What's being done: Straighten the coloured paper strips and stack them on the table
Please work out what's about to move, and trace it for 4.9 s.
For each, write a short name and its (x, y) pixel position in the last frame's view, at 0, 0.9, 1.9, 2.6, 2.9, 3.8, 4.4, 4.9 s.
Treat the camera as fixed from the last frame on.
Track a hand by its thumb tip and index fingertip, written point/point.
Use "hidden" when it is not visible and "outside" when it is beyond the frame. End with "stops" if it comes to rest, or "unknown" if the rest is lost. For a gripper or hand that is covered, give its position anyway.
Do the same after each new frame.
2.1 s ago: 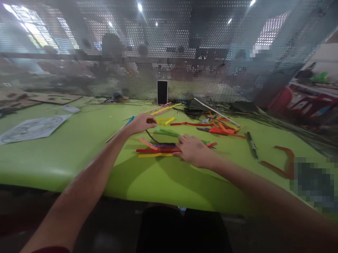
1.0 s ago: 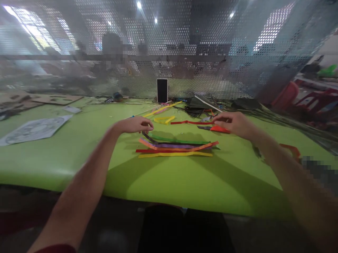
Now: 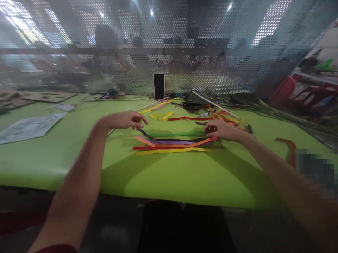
blue paper strip: (128, 119) (128, 119) (128, 119) (128, 119) (128, 119) (130, 119) (188, 91) (198, 108)
left hand: (144, 127)/(146, 125) (162, 120)/(161, 121) (175, 139)/(175, 138) (176, 138)/(176, 138) (176, 138)/(176, 139) (129, 120)/(126, 120) (175, 99)/(172, 96) (186, 104)/(184, 111)
right hand: (205, 135)/(206, 133) (200, 133)/(198, 133) (201, 137)/(199, 137) (202, 136)/(200, 134) (202, 134)/(201, 131) (216, 121)/(215, 121) (209, 97)/(210, 72) (209, 99)/(205, 106)

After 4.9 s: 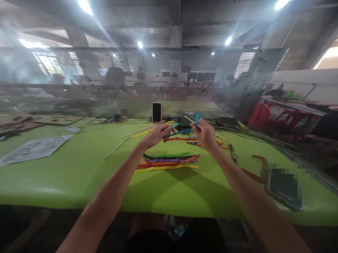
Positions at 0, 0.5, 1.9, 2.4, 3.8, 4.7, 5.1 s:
left hand: (174, 128)/(174, 133) (171, 128)/(168, 130) (169, 127)/(166, 126) (168, 127)/(165, 125) (174, 129)/(174, 130) (171, 126)/(170, 131) (168, 124)/(170, 131)
right hand: (192, 124)/(190, 128) (190, 131)/(186, 132) (194, 129)/(191, 129) (195, 129)/(192, 129) (193, 133)/(190, 131) stops

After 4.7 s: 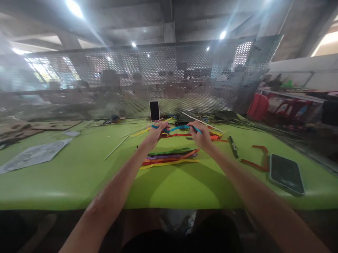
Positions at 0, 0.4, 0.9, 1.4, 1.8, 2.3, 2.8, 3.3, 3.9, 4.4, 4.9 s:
blue paper strip: (180, 127) (180, 127) (181, 130) (179, 132) (178, 133) (175, 143) (179, 134) (180, 132) (183, 132) stops
left hand: (169, 122)/(168, 127) (166, 120)/(168, 127) (169, 122)/(171, 127) (172, 125)/(167, 126) (174, 126)/(170, 125) (168, 122)/(171, 117) (174, 124)/(169, 132) (169, 123)/(165, 133) (174, 130)/(169, 135) (173, 134)/(170, 137) (172, 133)/(171, 136)
right hand: (191, 127)/(186, 127) (192, 126)/(189, 125) (190, 129)/(188, 127) (187, 131)/(185, 130) (186, 132)/(184, 132) (185, 140)/(180, 140) (189, 131)/(187, 131) (191, 129)/(190, 129) (193, 127)/(193, 127) stops

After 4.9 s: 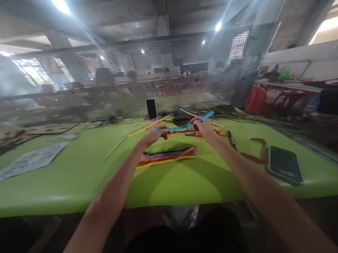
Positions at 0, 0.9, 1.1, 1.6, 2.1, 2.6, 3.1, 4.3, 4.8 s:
blue paper strip: (182, 128) (183, 128) (183, 126) (177, 132) (177, 136) (179, 122) (175, 124) (171, 135) (170, 132)
left hand: (170, 130)/(169, 134) (170, 132)/(169, 136) (168, 131)/(167, 135) (168, 131)/(166, 135) (173, 131)/(171, 135) (168, 121)/(167, 127) (172, 125)/(175, 124) (180, 132)/(178, 137) (180, 129)/(179, 135)
right hand: (191, 121)/(191, 123) (192, 122)/(192, 122) (192, 120)/(193, 120) (185, 133)/(184, 131) (183, 140)/(181, 139) (192, 122)/(190, 120) (184, 125)/(182, 120) (181, 132)/(182, 132) (182, 128)/(181, 130)

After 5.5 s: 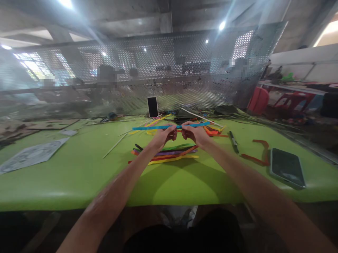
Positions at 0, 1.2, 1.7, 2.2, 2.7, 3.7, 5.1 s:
blue paper strip: (172, 127) (172, 137) (170, 140) (170, 139) (172, 138) (166, 140) (166, 137)
left hand: (177, 126)/(175, 130) (180, 131)/(181, 133) (182, 133)/(182, 131) (178, 133)/(179, 134) (177, 133)/(180, 135) (177, 133)/(177, 135) unknown
right hand: (182, 127)/(183, 128) (183, 132)/(185, 134) (182, 132)/(182, 135) (181, 133)/(181, 136) (181, 133)/(184, 139) (180, 134)/(182, 139) (180, 134)/(180, 135)

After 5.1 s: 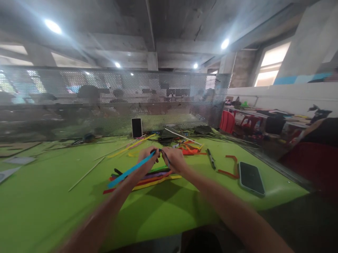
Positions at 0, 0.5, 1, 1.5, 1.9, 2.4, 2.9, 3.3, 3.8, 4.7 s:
blue paper strip: (148, 157) (146, 159) (148, 159) (148, 156) (159, 143) (161, 142) (168, 151) (168, 152) (169, 151) (184, 161)
right hand: (162, 153)/(162, 155) (162, 155)/(161, 155) (163, 152)/(163, 157) (163, 151)/(165, 156) (171, 144)/(176, 148) (168, 140)/(170, 149) (160, 149)/(166, 156) (163, 152)/(168, 156) (165, 150)/(169, 154) (163, 149)/(167, 155)

